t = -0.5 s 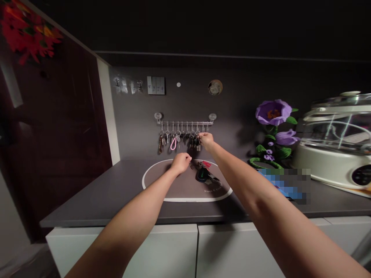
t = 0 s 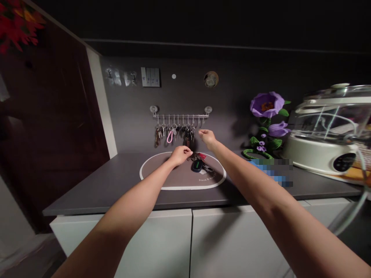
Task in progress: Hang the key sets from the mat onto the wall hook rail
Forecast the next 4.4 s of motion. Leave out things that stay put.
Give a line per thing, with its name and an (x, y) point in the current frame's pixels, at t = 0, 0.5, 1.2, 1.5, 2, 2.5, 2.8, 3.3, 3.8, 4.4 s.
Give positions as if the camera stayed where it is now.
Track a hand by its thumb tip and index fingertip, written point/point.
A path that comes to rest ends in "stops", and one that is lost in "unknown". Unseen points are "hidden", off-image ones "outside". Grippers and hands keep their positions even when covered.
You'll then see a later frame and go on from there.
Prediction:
key set with black-green fob and strap: (200, 165) (200, 166) (198, 164) (194, 162) (193, 158) (190, 152) (192, 153) (194, 150) (198, 154) (200, 142)
left hand: (192, 153)/(192, 154) (202, 164)/(195, 166) (199, 167)/(192, 166) (195, 163)/(191, 162) (192, 153)/(189, 152) (188, 145)/(187, 144) (190, 145)/(186, 143) (191, 147)/(188, 144) (198, 152)/(192, 150) (187, 143)/(187, 148)
right hand: (199, 132)/(197, 132) (203, 151)/(202, 151) (200, 154)/(198, 155) (200, 152)/(198, 153) (198, 151)/(197, 153) (196, 149)/(194, 147) (197, 147)/(196, 148) (201, 144)/(202, 144) (203, 142)/(204, 143) (204, 130)/(205, 133)

